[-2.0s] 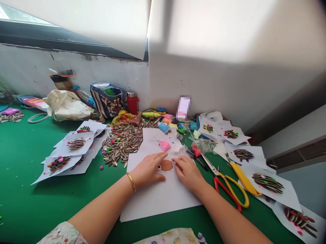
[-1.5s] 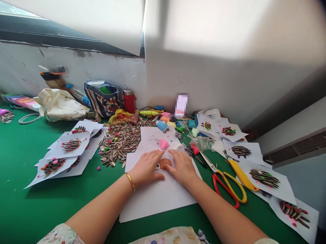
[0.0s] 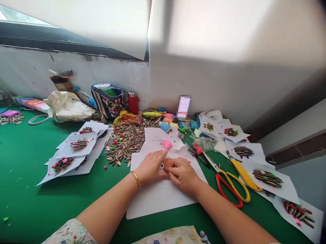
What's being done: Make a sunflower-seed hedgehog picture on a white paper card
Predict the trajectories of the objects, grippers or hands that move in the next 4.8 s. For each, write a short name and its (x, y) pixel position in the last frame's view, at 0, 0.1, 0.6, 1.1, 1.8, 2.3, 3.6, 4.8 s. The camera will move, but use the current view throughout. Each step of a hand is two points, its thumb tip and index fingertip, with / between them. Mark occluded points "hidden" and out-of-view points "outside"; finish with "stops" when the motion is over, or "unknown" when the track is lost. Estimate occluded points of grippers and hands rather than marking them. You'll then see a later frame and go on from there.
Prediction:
right hand: (170, 173)/(165, 171) (171, 173)/(165, 170) (170, 169)/(165, 166) (172, 166)/(166, 161) (198, 145)/(199, 147) (188, 153)/(181, 149) (171, 166)/(166, 165) (177, 161)/(168, 158)

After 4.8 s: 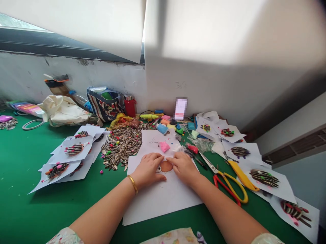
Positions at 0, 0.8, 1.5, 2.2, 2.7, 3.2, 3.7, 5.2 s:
left hand: (166, 181)/(167, 160) (165, 181)/(168, 162) (165, 181)/(168, 162) (165, 180)/(168, 162) (165, 180)/(167, 162) (165, 180)/(168, 161) (166, 180)/(170, 162) (164, 180)/(166, 153)
right hand: (174, 164)/(166, 160) (176, 164)/(168, 161) (168, 165)/(168, 154) (171, 161)/(168, 153) (169, 160)/(169, 152) (169, 160)/(169, 152) (171, 159)/(169, 153) (172, 172)/(166, 168)

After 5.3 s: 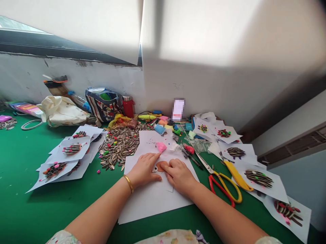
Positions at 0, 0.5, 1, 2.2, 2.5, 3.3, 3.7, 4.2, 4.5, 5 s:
right hand: (167, 173)/(163, 169) (164, 175)/(159, 169) (164, 175)/(160, 169) (166, 170)/(163, 164) (166, 169)/(164, 161) (166, 169)/(164, 158) (166, 169)/(165, 158) (173, 165)/(166, 159) (172, 168)/(165, 162) (171, 167)/(165, 160)

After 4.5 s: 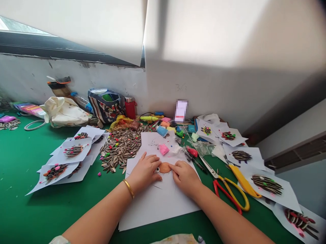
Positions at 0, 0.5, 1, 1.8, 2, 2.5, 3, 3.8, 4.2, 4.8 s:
left hand: (162, 179)/(163, 165) (162, 179)/(165, 164) (163, 179)/(167, 164) (163, 180)/(165, 159) (163, 180)/(165, 159) (162, 181)/(165, 159) (163, 177)/(165, 158) (164, 183)/(167, 165) (164, 183)/(166, 163) (164, 184)/(167, 161)
right hand: (175, 171)/(167, 165) (174, 170)/(168, 162) (174, 171)/(167, 167) (169, 180)/(161, 173) (168, 180)/(161, 171) (170, 172)/(164, 163) (175, 166)/(174, 169) (175, 168)/(168, 164) (174, 167)/(170, 168) (176, 167)/(171, 167)

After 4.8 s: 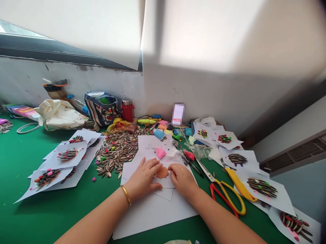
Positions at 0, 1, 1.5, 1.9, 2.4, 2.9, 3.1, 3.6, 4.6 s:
right hand: (173, 171)/(168, 171) (172, 171)/(166, 164) (172, 173)/(165, 167) stops

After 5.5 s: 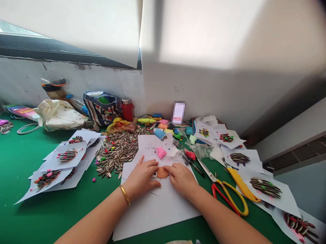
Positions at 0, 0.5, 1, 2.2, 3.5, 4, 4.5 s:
left hand: (161, 187)/(162, 169) (162, 188)/(165, 169) (163, 190)/(169, 171) (162, 192)/(166, 166) stops
right hand: (172, 174)/(163, 168) (174, 175)/(165, 172) (176, 179)/(167, 176) (172, 169)/(172, 175) (171, 166)/(169, 168) (173, 167)/(168, 165) (172, 167)/(167, 165)

